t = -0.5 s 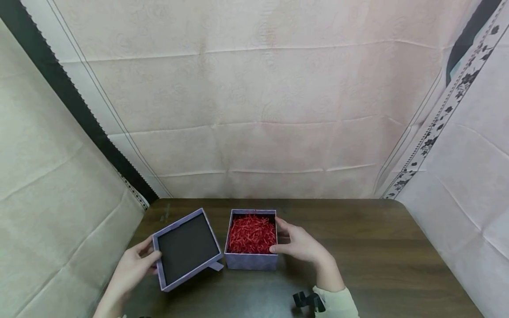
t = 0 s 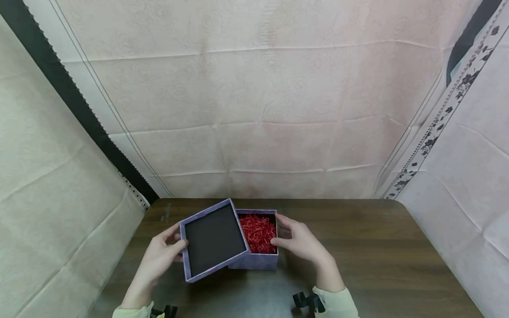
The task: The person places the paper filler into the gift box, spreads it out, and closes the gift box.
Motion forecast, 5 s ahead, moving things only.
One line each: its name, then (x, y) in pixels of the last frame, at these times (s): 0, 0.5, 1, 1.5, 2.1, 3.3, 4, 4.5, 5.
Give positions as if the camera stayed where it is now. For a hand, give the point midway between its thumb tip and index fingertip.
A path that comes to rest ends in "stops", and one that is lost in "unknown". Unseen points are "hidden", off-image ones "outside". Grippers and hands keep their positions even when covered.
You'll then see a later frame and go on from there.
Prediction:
purple gift box lid with ribbon bow: (214, 239) (240, 235) (251, 235) (253, 232) (257, 221) (253, 210) (251, 216) (251, 220) (251, 224)
left hand: (183, 231) (209, 225) (221, 225) (222, 218) (223, 220) (220, 218) (224, 220) (226, 223) (227, 225)
right hand: (271, 225) (266, 220) (269, 218) (273, 216) (277, 214) (270, 219) (272, 216) (271, 220) (271, 221)

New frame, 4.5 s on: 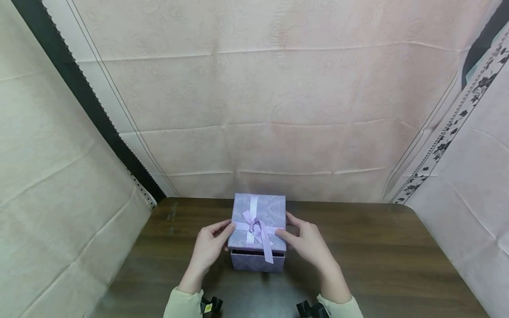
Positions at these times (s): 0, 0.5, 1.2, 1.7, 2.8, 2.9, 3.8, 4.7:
purple gift box lid with ribbon bow: (258, 222) (258, 225) (258, 228) (259, 231) stops
right hand: (278, 222) (278, 223) (278, 225) (277, 227) (275, 232) stops

